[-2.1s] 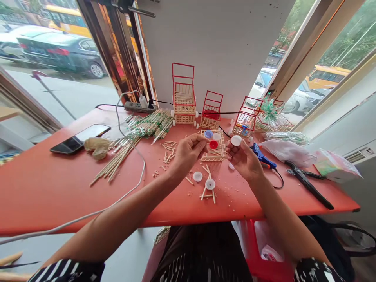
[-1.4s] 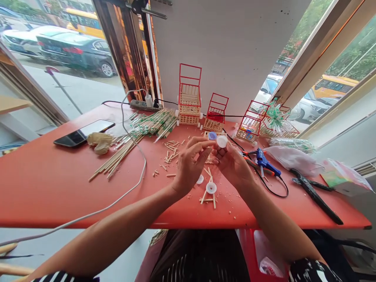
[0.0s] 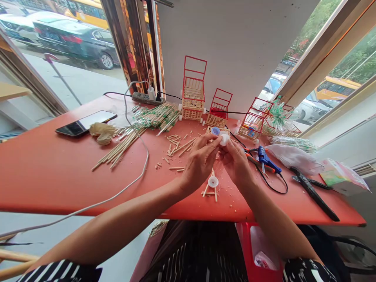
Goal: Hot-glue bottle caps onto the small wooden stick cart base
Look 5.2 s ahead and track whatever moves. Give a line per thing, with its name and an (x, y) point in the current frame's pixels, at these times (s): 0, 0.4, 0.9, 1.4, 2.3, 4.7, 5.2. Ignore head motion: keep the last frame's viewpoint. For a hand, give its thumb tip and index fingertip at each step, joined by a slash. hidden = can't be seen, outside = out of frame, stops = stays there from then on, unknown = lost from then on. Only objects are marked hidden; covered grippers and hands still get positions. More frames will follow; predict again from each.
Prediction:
white bottle cap: (224, 139) (225, 137) (223, 139) (222, 141) (218, 145) (219, 143) (211, 137)
blue hot glue gun: (266, 159) (266, 159) (266, 159) (266, 159) (266, 159) (290, 146) (252, 147)
left hand: (218, 148)/(226, 138) (216, 149)/(226, 135) (210, 146)/(220, 136) (220, 146)/(223, 137) (218, 144)/(219, 141) (217, 144)/(222, 136) (212, 138)/(214, 130)
right hand: (226, 140)/(222, 139) (225, 139)/(224, 137) (219, 143)/(223, 136) (219, 145)/(221, 137) (216, 152)/(223, 142) (280, 150)/(277, 151) (246, 157)/(237, 162)

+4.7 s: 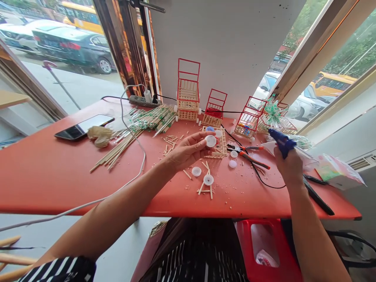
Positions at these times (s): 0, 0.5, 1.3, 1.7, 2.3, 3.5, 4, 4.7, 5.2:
white bottle cap: (210, 141) (204, 135) (207, 139) (207, 140) (207, 140) (208, 142) stops
blue hot glue gun: (283, 142) (240, 144) (236, 147) (235, 148) (234, 149) (236, 151) stops
left hand: (208, 142)/(214, 134) (204, 137)/(207, 129) (207, 140)/(210, 134) (207, 140)/(211, 136) (206, 140)/(210, 136) (206, 141)/(210, 137) stops
right hand: (274, 146)/(272, 148) (237, 154)/(231, 159) (233, 156)/(229, 163) (231, 157)/(228, 161) (229, 158)/(226, 161) (231, 159)/(229, 163) stops

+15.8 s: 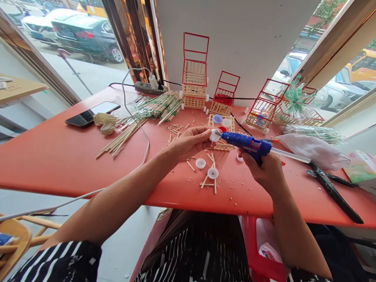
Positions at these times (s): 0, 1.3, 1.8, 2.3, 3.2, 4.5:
white bottle cap: (216, 135) (213, 128) (212, 132) stops
blue hot glue gun: (248, 143) (258, 141) (257, 140) (248, 142) stops
left hand: (214, 130)/(217, 132) (214, 129)/(216, 124) (218, 139)/(215, 128) (218, 138)/(213, 130) (218, 138)/(213, 131) (214, 136)/(216, 129)

